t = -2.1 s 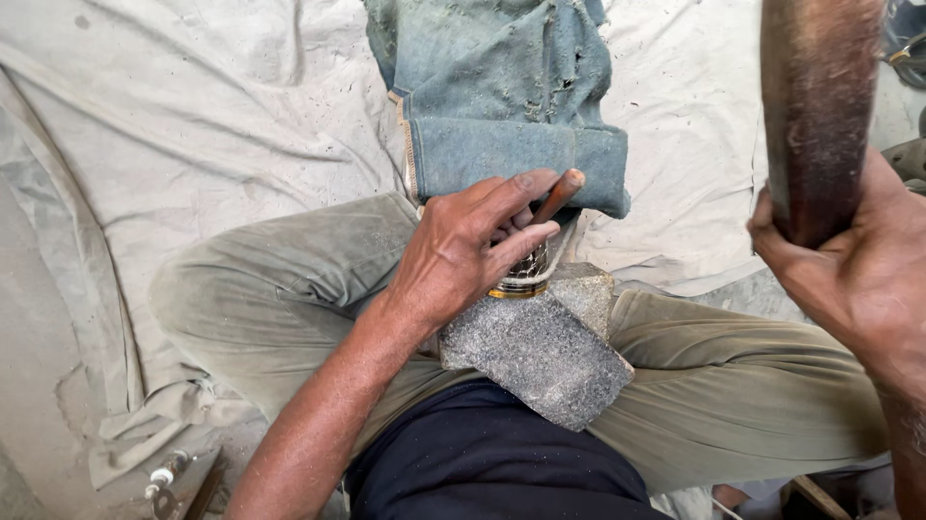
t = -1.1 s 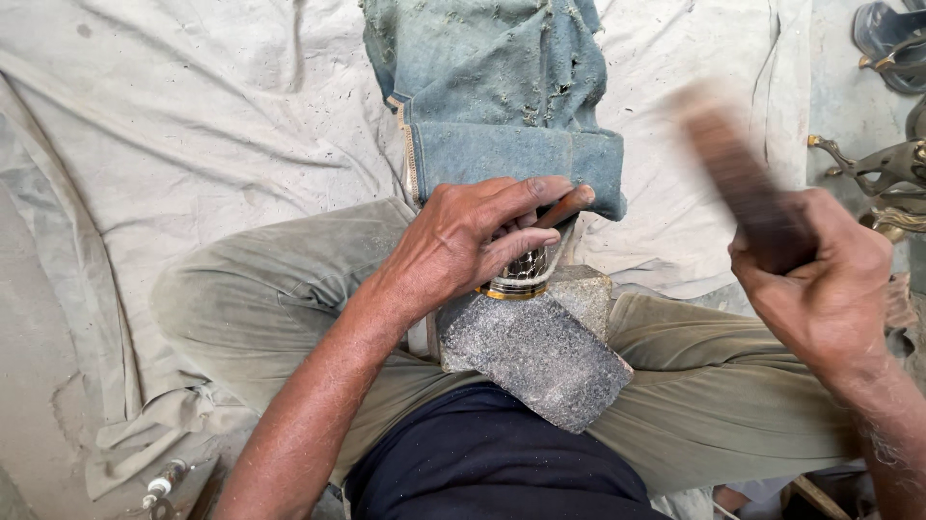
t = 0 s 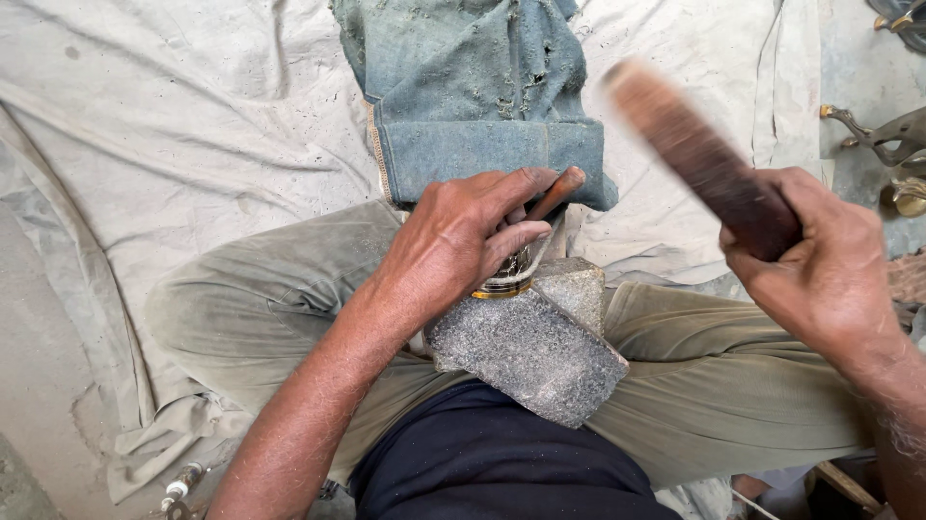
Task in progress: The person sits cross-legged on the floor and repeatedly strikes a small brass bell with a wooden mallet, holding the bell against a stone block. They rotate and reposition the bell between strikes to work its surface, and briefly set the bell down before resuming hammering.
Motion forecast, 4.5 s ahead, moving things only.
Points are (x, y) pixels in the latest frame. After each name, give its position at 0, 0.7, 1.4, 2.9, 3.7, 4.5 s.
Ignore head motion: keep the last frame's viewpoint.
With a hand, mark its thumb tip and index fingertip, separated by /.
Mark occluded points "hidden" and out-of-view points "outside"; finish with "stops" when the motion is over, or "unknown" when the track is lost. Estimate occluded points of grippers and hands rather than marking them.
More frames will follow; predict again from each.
dark wooden mallet stick: (706, 163) (730, 170) (775, 146) (597, 186) (732, 107) (793, 126)
small rust-brown chisel: (553, 198) (551, 204) (496, 228) (522, 231) (533, 227) (529, 226)
left hand: (546, 234)/(556, 172) (542, 235)/(557, 177) (507, 262)/(495, 204) (526, 252)/(510, 202) (535, 256)/(528, 204) (531, 259)/(522, 197)
right hand: (735, 240)/(746, 198) (713, 247)/(736, 224) (692, 251)/(714, 222) (695, 218)/(680, 175) (682, 193)/(708, 171) (754, 229)/(783, 237)

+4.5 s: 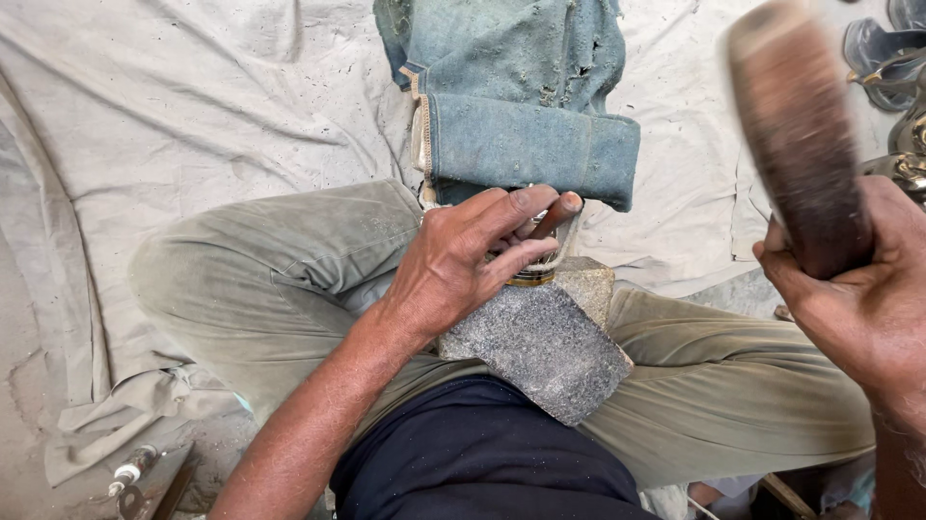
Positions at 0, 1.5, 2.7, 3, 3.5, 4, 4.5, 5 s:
dark wooden mallet stick: (803, 147) (732, 186) (738, 132) (819, 86) (835, 98) (860, 104) (870, 101) (733, 175)
small rust-brown chisel: (551, 220) (563, 213) (547, 186) (550, 183) (562, 192) (559, 190) (559, 187) (559, 197)
left hand: (548, 254)/(548, 189) (558, 253)/(565, 185) (553, 229)/(545, 164) (557, 225)/(547, 157) (560, 231)/(559, 166) (557, 230)/(556, 161) (557, 227)/(553, 162) (558, 236)/(558, 169)
right hand: (757, 243)/(787, 252) (770, 243)/(765, 226) (770, 217)/(789, 173) (757, 188)/(780, 158) (770, 195)/(788, 164) (774, 214)/(801, 208) (772, 195)/(789, 166) (787, 219)/(784, 194)

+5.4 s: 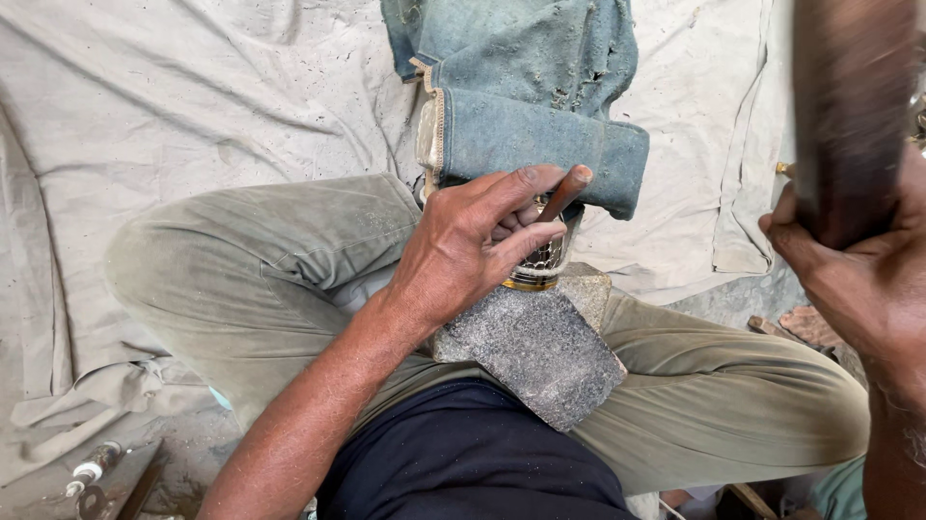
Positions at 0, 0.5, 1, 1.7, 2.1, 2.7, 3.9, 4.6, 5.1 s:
dark wooden mallet stick: (851, 123) (858, 124) (886, 158) (722, 185) (895, 207) (886, 140) (894, 188) (796, 148) (881, 139)
left hand: (556, 239)/(560, 167) (559, 240)/(558, 172) (557, 239)/(555, 171) (552, 247)/(557, 180) (555, 242)/(550, 176) (560, 237)/(561, 168) (557, 243)/(550, 184) (557, 244)/(554, 174) (560, 242)/(564, 178)
right hand: (783, 209)/(814, 186) (747, 212)/(772, 197) (801, 219)/(815, 191) (802, 228)/(798, 200) (784, 229)/(814, 202) (792, 209)/(807, 199) (791, 230)/(813, 232) (804, 223)/(829, 169) (785, 238)/(809, 222)

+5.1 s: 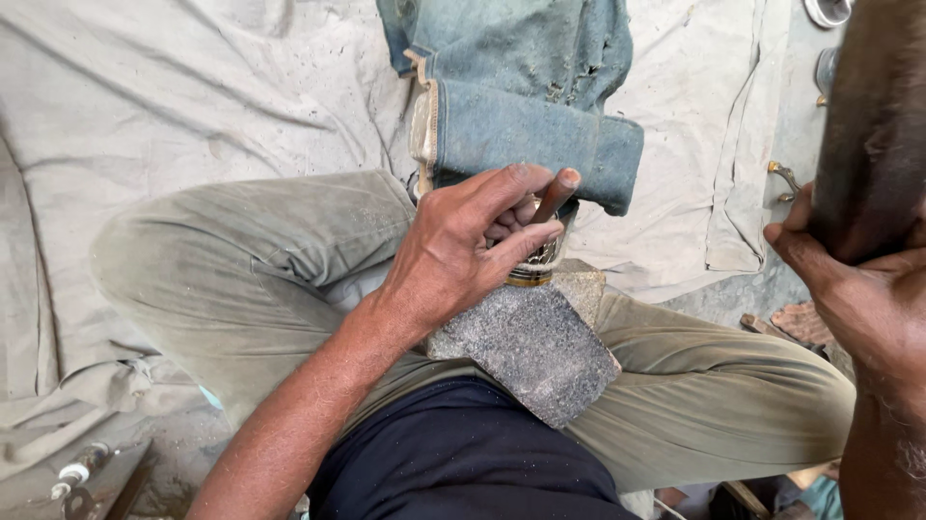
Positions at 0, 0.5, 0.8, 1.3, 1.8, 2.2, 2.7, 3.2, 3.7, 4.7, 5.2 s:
dark wooden mallet stick: (872, 137) (717, 187) (850, 120) (780, 124) (768, 146) (671, 129) (766, 155) (910, 232) outside outside (668, 223)
small rust-brown chisel: (553, 199) (555, 210) (457, 181) (467, 206) (462, 190) (471, 193) (473, 190) (485, 188) (489, 199) (435, 226) (540, 175)
left hand: (554, 239)/(558, 175) (555, 247)/(567, 186) (477, 219)/(461, 154) (520, 280)/(471, 191) (515, 271)/(468, 171) (519, 268)/(473, 164) (519, 264)/(472, 166) (530, 254)/(490, 156) (533, 265)/(493, 162) (419, 242)/(454, 218) (537, 227)/(546, 161)
right hand: (778, 236)/(802, 221) (789, 259)/(800, 219) (770, 215)/(796, 217) (716, 188)/(732, 155) (707, 204)/(724, 170) (653, 223)/(669, 205) (704, 227)/(721, 190) (820, 229)/(862, 223) outside outside (633, 278)/(644, 225)

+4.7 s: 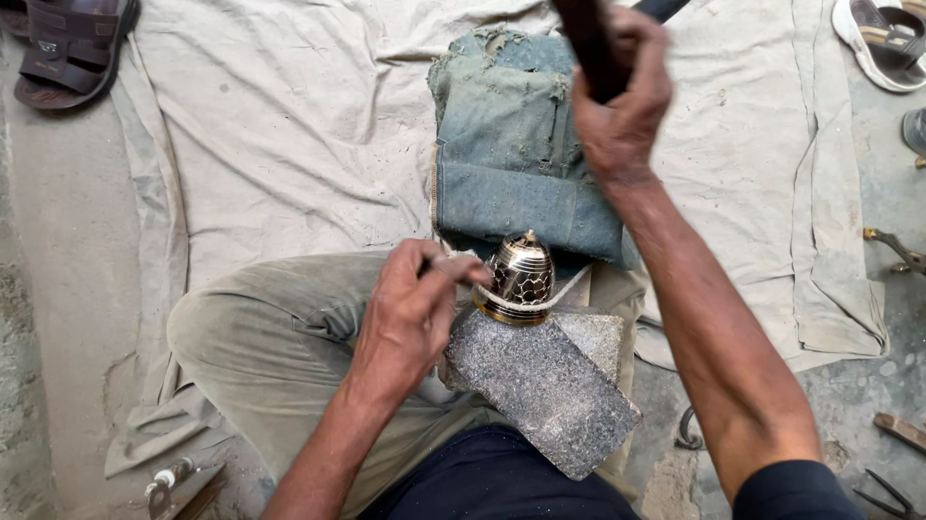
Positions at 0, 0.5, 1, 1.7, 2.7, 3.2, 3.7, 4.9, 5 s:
dark wooden mallet stick: (590, 40) (706, 276) (822, 255) (772, 264) (780, 299) (877, 303) (644, 363) hidden hidden
small rust-brown chisel: (463, 272) (547, 224) (578, 238) (594, 242) (598, 250) (603, 256) (473, 265) (468, 340) (467, 344)
left hand: (450, 286)/(479, 264) (547, 268)/(553, 213) (567, 273)/(580, 217) (577, 277)/(594, 212) (581, 285)/(615, 223) (576, 288)/(613, 224) (467, 280)/(477, 264) (520, 335)/(482, 309) (518, 343)/(480, 319)
right hand: (566, 19)/outside (673, 332)/(684, 280) (746, 344)/(782, 281) (777, 323)/(780, 252) (778, 345)/(802, 288) (776, 344)/(835, 282) (642, 353)/(659, 325) (541, 322)/(551, 284) (543, 332)/(558, 290)

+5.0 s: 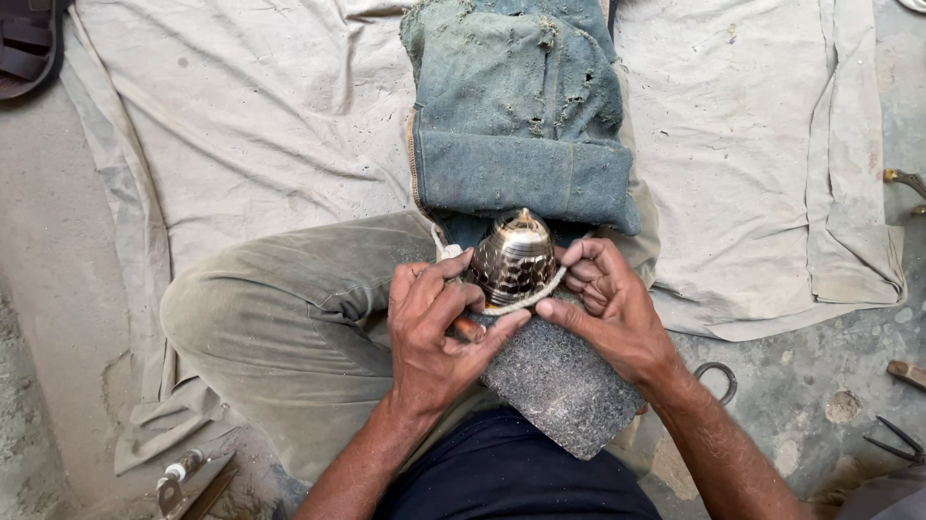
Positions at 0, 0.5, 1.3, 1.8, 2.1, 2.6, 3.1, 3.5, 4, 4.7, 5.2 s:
dark wooden mallet stick: hidden hidden hidden hidden hidden hidden hidden (714, 289) (859, 203) (733, 221) (834, 162)
small rust-brown chisel: (466, 328) (489, 300) (436, 271) (475, 233) (560, 232) (594, 219) (603, 218) (514, 235) (539, 253) (553, 246) (558, 243)
left hand: (520, 323)/(478, 301) (544, 307)/(480, 242) (473, 294)/(466, 260) (499, 255)/(500, 222) (554, 262)/(565, 214) (577, 251)/(591, 207) (578, 252)/(613, 200) (526, 272)/(522, 210) (545, 273)/(533, 223) (557, 275)/(545, 221) (555, 272)/(547, 215)
right hand: (546, 308)/(560, 263) (558, 324)/(576, 243) (604, 271)/(611, 232) (577, 359)/(601, 294) (664, 353)/(678, 297) (676, 335)/(712, 285) (704, 324)/(716, 275) (682, 317)/(691, 277) (756, 306)/(768, 289) (815, 268)/(810, 210) (809, 277)/(807, 212)

